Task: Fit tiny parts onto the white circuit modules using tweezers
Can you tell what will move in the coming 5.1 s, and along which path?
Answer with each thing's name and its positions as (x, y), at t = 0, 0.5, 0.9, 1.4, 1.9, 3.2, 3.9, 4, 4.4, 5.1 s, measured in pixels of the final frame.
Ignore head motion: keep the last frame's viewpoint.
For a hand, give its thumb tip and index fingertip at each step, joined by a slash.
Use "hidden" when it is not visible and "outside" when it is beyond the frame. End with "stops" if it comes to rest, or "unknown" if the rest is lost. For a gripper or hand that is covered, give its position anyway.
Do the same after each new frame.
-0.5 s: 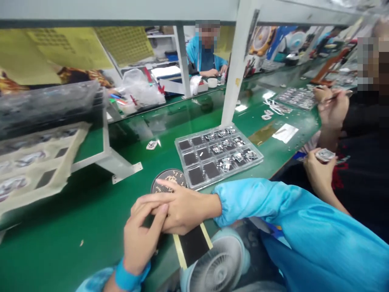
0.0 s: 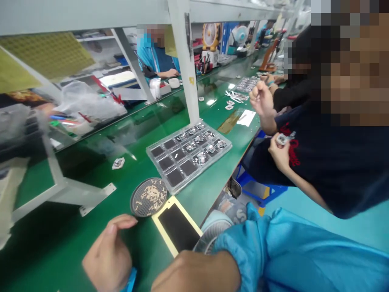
black tweezers: hidden hidden (227, 226) (194, 210) (203, 196) (137, 227) (173, 276) (180, 285) outside (227, 215)
left hand: (116, 224)/(129, 226) (124, 223)/(136, 226) (124, 220)/(136, 222) (123, 220)/(136, 224) (125, 219)/(136, 224) (134, 220)/(127, 222) (127, 221)/(130, 229) (133, 223)/(135, 232) (121, 219)/(124, 224) (209, 273)/(201, 256)

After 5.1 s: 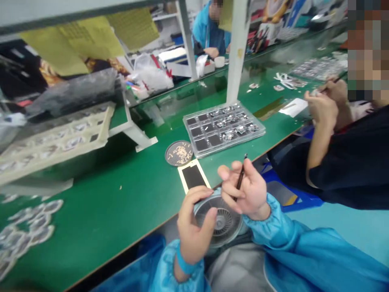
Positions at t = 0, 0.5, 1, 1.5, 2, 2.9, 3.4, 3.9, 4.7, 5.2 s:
black tweezers: (241, 178) (248, 198) (251, 190) (235, 190) (226, 205) (214, 210) (229, 166) (227, 160) (193, 130) (189, 138)
white plastic module: (148, 128) (148, 128) (148, 128) (148, 128) (148, 128) (148, 128) (148, 128) (109, 149) (167, 150) (172, 151)
left hand: (213, 209)/(210, 196) (239, 218)/(232, 200) (248, 223)/(241, 204) (224, 215)/(222, 204) (222, 236)/(221, 226) (203, 235)/(201, 225) (129, 152)/(119, 148) (120, 147)/(115, 150) (169, 148)/(167, 141) (171, 154)/(172, 142)
right hand: (242, 157)/(223, 168) (244, 172)/(222, 183) (241, 183)/(223, 222) (230, 171)/(220, 188) (222, 203)/(224, 233) (207, 208)/(203, 237) (234, 143)/(222, 156) (219, 159)/(219, 164) (184, 140)/(182, 138) (182, 148)/(178, 144)

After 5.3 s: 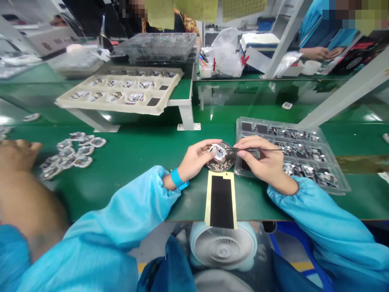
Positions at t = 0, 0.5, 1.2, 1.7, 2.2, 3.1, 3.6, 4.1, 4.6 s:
black tweezers: (255, 149) (254, 155) (249, 151) (254, 149) (248, 155) (244, 157) (245, 156) (255, 154) (250, 156)
white plastic module: (218, 152) (215, 154) (216, 152) (214, 152) (214, 153) (217, 161) stops
left hand: (218, 154)/(222, 142) (219, 154)/(222, 145) (217, 152)/(219, 142) (216, 149)/(217, 143) (217, 151)/(219, 145) (220, 159)/(223, 154) stops
right hand: (237, 154)/(237, 150) (234, 158)/(235, 155) (235, 155)/(236, 154) (237, 157)/(237, 153) (234, 160)/(234, 161) (231, 168)/(231, 165) (234, 165)/(235, 164) (236, 158)/(237, 156) (232, 159)/(233, 159)

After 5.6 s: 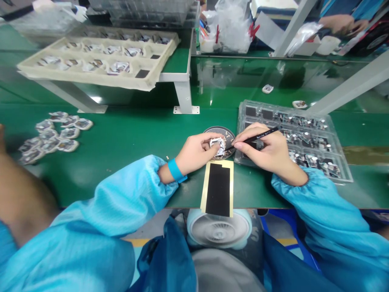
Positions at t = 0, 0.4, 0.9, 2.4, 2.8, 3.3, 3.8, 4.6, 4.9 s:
black tweezers: (253, 139) (293, 120) (302, 110) (241, 128) stops
white plastic module: (218, 146) (218, 143) (216, 143) (218, 134) stops
left hand: (223, 148)/(225, 139) (223, 149)/(223, 133) (226, 143)/(220, 137) (223, 146)/(223, 122) stops
right hand: (236, 144)/(236, 143) (293, 111)/(276, 127) (288, 115)/(289, 115) (226, 135)/(229, 142) (226, 136)/(231, 143) (226, 135)/(231, 143) (225, 135)/(233, 145) (228, 136)/(232, 130) (225, 139)/(231, 132)

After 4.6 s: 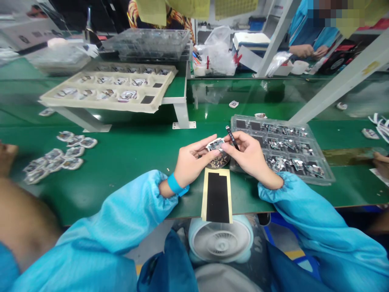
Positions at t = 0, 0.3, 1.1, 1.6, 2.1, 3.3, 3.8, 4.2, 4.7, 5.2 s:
black tweezers: (233, 139) (234, 139) (234, 145) (237, 141) (229, 151) (229, 144) (239, 135) (245, 131) (256, 129) (243, 136)
white plastic module: (215, 146) (215, 146) (216, 151) (216, 149) (214, 152) hidden (144, 116) stops
white plastic module: (233, 104) (233, 104) (233, 104) (233, 104) (233, 104) (233, 104) (233, 104) (227, 101) (236, 112) (214, 144)
small circuit board: (216, 146) (216, 146) (216, 151) (216, 149) (215, 152) hidden (144, 116) stops
left hand: (221, 154)/(216, 136) (221, 154)/(218, 137) (223, 155)/(221, 149) (219, 153)/(220, 148) (214, 155)/(218, 150) unknown
right hand: (221, 147)/(225, 141) (219, 149)/(225, 143) (217, 153)/(224, 152) (221, 148)/(221, 138) (220, 155)/(221, 153) (224, 147)/(221, 146) (236, 137)/(233, 139) (243, 132)/(245, 139) (251, 126)/(243, 137) (233, 139)/(233, 139)

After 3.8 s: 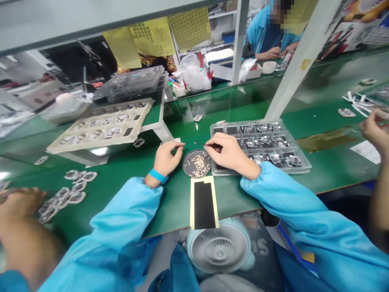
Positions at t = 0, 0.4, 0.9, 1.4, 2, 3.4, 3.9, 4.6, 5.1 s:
black tweezers: (210, 145) (212, 141) (218, 138) (211, 146) (209, 153) (213, 145) (249, 119) (242, 113) (205, 148)
white plastic module: (198, 118) (197, 117) (193, 130) (183, 162) (186, 165) (184, 167) (184, 162) (185, 162) (181, 163)
small circuit board: hidden hidden hidden hidden hidden hidden hidden (232, 127) (194, 156)
left hand: (182, 148)/(184, 145) (201, 123)/(193, 118) (198, 136)/(194, 127) (189, 158)/(192, 154) (193, 168)/(196, 157) (189, 163)/(195, 158) (189, 162)/(191, 155) (193, 162)/(192, 154) (185, 155)/(190, 156)
right hand: (207, 147)/(206, 149) (211, 142)/(214, 147) (211, 137)/(211, 146) (202, 150)/(204, 150) (202, 158)/(198, 157) (206, 148)/(211, 153) (242, 123)/(245, 124) (233, 125)/(234, 120) (194, 158)/(194, 148)

